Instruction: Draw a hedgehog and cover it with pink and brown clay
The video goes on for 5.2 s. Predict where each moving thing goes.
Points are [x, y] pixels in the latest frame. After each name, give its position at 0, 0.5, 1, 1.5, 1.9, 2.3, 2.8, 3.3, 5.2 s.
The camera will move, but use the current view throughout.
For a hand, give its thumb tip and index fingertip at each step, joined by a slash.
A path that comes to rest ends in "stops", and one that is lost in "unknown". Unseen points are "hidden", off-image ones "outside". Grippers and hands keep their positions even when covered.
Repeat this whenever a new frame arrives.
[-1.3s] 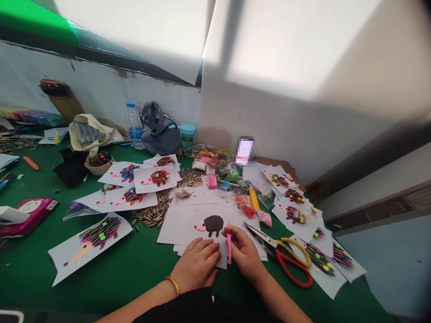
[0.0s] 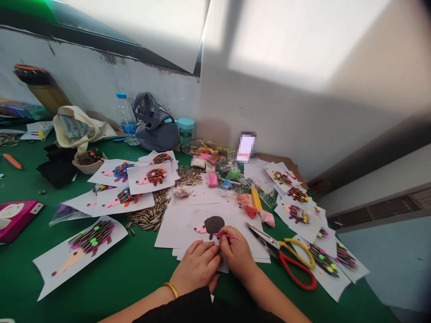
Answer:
pink clay sculpting tool: [227, 236] [237, 239] [233, 241] [234, 241] [235, 247] [240, 245] stops
right hand: [224, 236]/[218, 236] [230, 237]/[228, 240] [227, 237]/[224, 241] [227, 237]/[225, 241] [227, 240]/[221, 240] [232, 255]/[227, 235] [228, 243]/[220, 232] [226, 246]/[218, 239] [195, 178]/[196, 172]

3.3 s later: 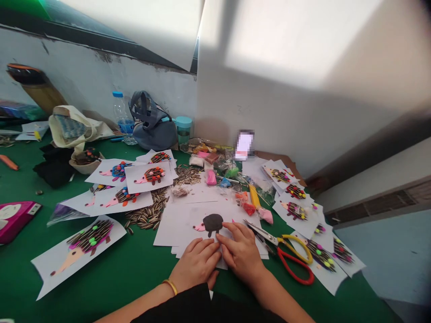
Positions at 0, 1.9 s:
right hand: [225, 243]/[217, 236] [193, 177]/[194, 171]

